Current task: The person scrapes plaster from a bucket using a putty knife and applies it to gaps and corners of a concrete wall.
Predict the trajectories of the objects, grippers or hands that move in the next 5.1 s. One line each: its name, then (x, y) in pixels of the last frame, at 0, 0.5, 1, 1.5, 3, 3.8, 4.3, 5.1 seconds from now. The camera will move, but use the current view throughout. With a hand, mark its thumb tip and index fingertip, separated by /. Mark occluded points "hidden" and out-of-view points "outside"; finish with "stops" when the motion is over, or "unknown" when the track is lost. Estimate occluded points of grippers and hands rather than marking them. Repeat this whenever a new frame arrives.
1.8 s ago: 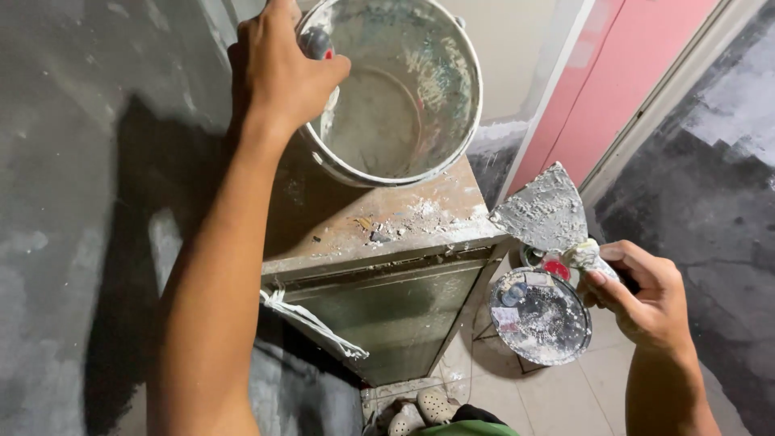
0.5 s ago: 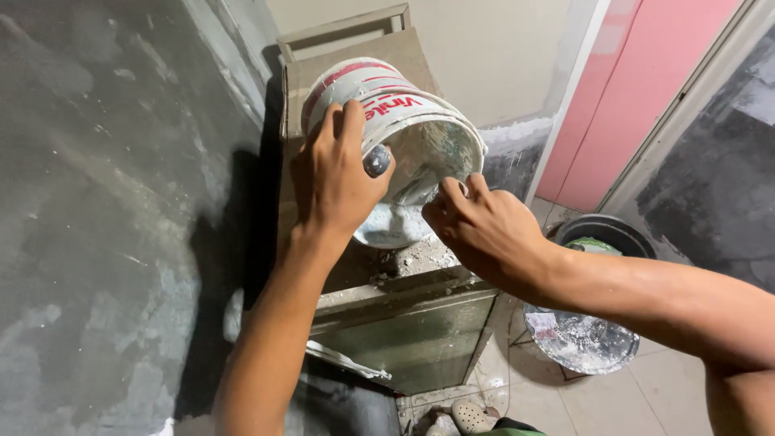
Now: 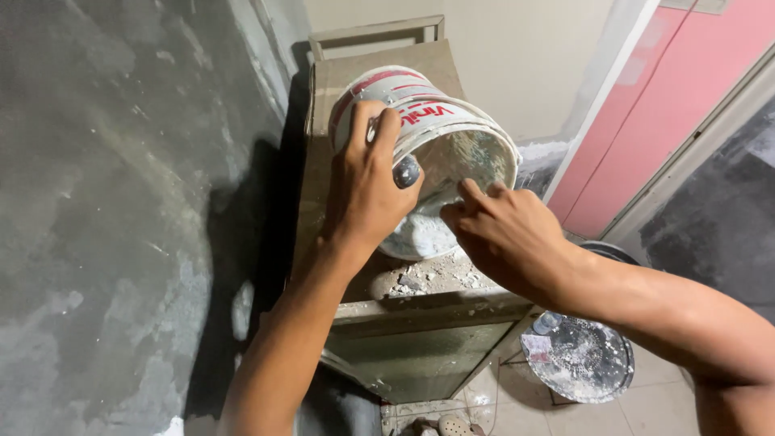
white plaster bucket with red lettering: (424, 157) (417, 154) (416, 149) (423, 153) (434, 145) (425, 145) (418, 150) (414, 144)
putty knife with yellow and black handle: (448, 200) (431, 185) (427, 187) (422, 193) (415, 200) (397, 189) (431, 178) (384, 186)
scraper with dark gray and red handle: (407, 173) (403, 170) (403, 171) (395, 173) (386, 165) (375, 162) (377, 166) (364, 155)
left hand: (412, 162)/(400, 121) (414, 164)/(396, 120) (410, 163)/(394, 124) (405, 158)/(391, 127) (400, 149)/(378, 126) (393, 147)/(368, 123) (393, 152)/(369, 130) (381, 142)/(356, 118)
right hand: (462, 230)/(467, 225) (444, 211)/(444, 200) (433, 215)/(435, 204) (432, 217)/(439, 216) (432, 224)/(446, 222) (406, 214)/(417, 211) (445, 187)/(439, 174) (401, 236)/(384, 219)

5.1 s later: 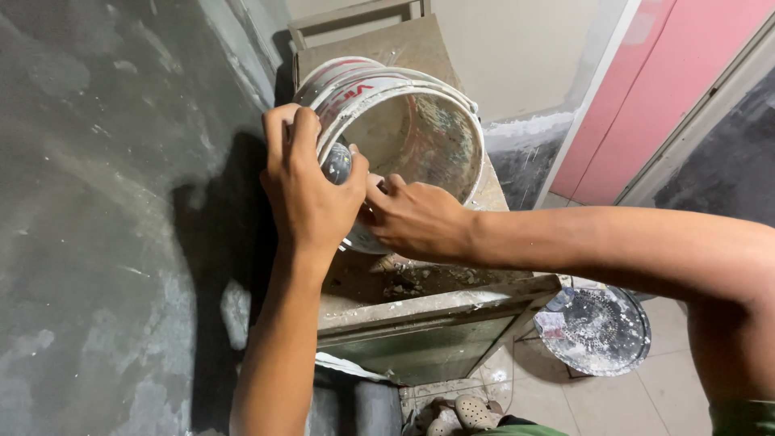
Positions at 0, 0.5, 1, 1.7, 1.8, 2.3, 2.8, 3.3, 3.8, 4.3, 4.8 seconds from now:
white plaster bucket with red lettering: (390, 148) (375, 153) (382, 159) (399, 146) (403, 141) (407, 132) (401, 134) (394, 137) (376, 134) (387, 138) (385, 137)
putty knife with yellow and black handle: (371, 188) (376, 180) (400, 178) (418, 140) (411, 134) (407, 144) (383, 153) (369, 151) (365, 149) (362, 139) (352, 164)
scraper with dark gray and red handle: (337, 165) (314, 165) (337, 176) (361, 142) (363, 133) (350, 120) (336, 126) (329, 137) (308, 138) (319, 140) (320, 142)
left hand: (355, 148)/(324, 126) (332, 146)/(301, 125) (353, 155)/(323, 127) (375, 130)/(347, 92) (377, 123)/(349, 89) (364, 112)/(340, 88) (351, 115)/(324, 97) (341, 120)/(314, 108) (321, 125)/(294, 111) (331, 124)/(302, 111) (333, 125)/(302, 115)
right hand: (392, 239)/(374, 222) (402, 204)/(393, 199) (423, 192)/(415, 189) (426, 164)/(415, 130) (412, 154)/(406, 126) (435, 170)/(434, 165) (407, 172)/(402, 166) (393, 179)/(381, 169) (389, 170)/(383, 160) (381, 166)/(379, 159) (372, 190)/(365, 183)

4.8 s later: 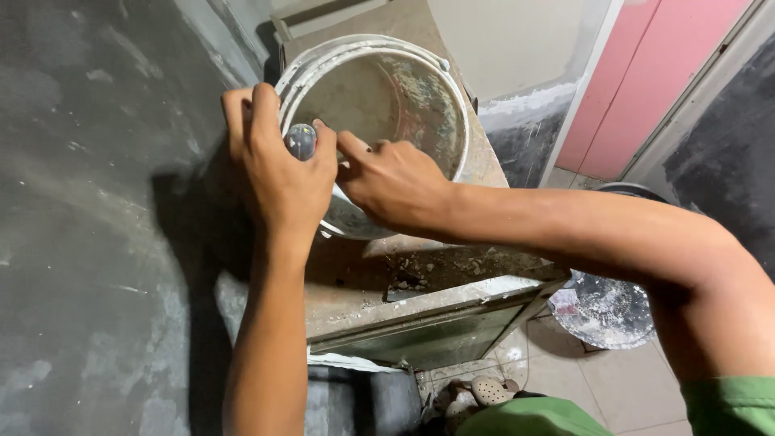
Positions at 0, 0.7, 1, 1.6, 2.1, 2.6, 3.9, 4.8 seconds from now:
white plaster bucket with red lettering: (372, 131) (372, 138) (373, 143) (370, 140) (343, 103) (346, 122) (335, 152) hidden
putty knife with yellow and black handle: (343, 160) (368, 138) (393, 127) (402, 138) (457, 118) (435, 81) (468, 196) outside
scraper with dark gray and red handle: (302, 143) (300, 143) (311, 151) (308, 143) (264, 97) (273, 114) (236, 163) hidden
left hand: (317, 122)/(283, 114) (316, 122)/(284, 109) (332, 127)/(300, 105) (330, 124)/(295, 104) (285, 89)/(248, 81) (286, 94)/(268, 95) outside outside
right hand: (365, 186)/(358, 178) (403, 162)/(389, 157) (415, 139)/(407, 141) (422, 152)/(425, 129) (505, 129)/(496, 123) (501, 82)/(486, 95) (536, 233)/(513, 214) outside

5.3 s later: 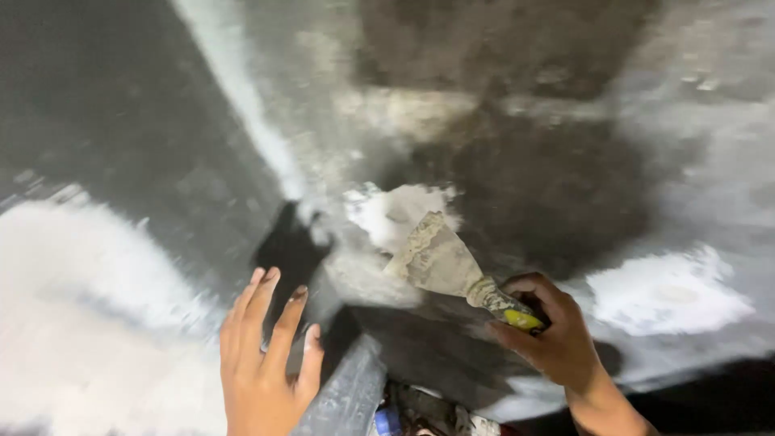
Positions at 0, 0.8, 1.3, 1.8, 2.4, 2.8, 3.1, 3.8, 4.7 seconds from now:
putty knife with yellow and black handle: (466, 279) (297, 283) (246, 303) (255, 336) (239, 294) (195, 266) (106, 185) outside outside
left hand: (313, 329)/(303, 294) outside outside outside outside outside unknown
right hand: (494, 326)/(503, 297) (338, 313)/(341, 281) (293, 328)/(287, 297) (307, 351)/(297, 321) (304, 319)/(286, 303) (262, 258)/(234, 283) (190, 172)/(175, 234) outside outside

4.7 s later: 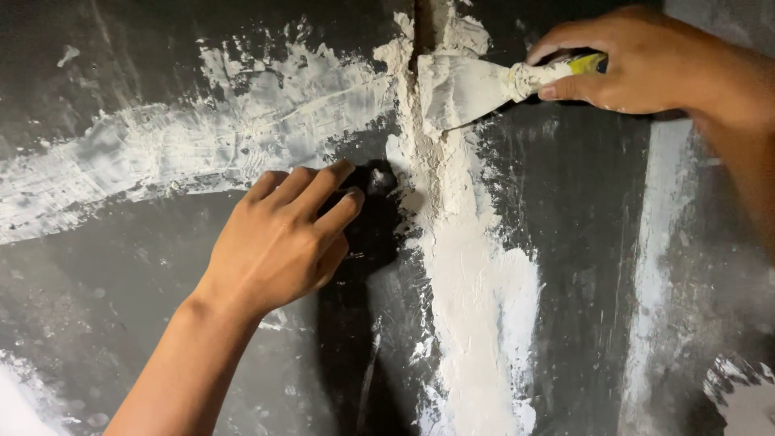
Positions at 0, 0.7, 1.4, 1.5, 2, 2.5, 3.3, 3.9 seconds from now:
putty knife with yellow and black handle: (509, 82) (523, 83) (539, 89) (513, 90) (484, 99) (533, 113) (527, 125) (522, 133)
left hand: (339, 241)/(353, 194) (356, 235)/(373, 190) (320, 267)/(331, 231) (320, 268)/(330, 233) (321, 264)/(329, 232) (324, 262)/(333, 226) (320, 272)/(324, 236) (322, 273)/(326, 237)
right hand: (547, 98)/(539, 61) (565, 100)/(579, 69) (591, 110)/(604, 92) (584, 110)/(597, 95) (556, 116)/(567, 98) (568, 133)/(583, 114) unknown

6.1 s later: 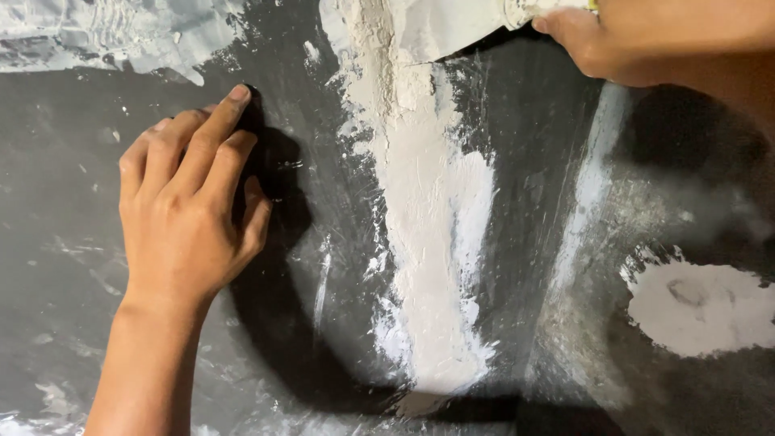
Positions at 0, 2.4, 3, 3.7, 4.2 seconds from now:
putty knife with yellow and black handle: hidden hidden (521, 35) (550, 50) (464, 146)

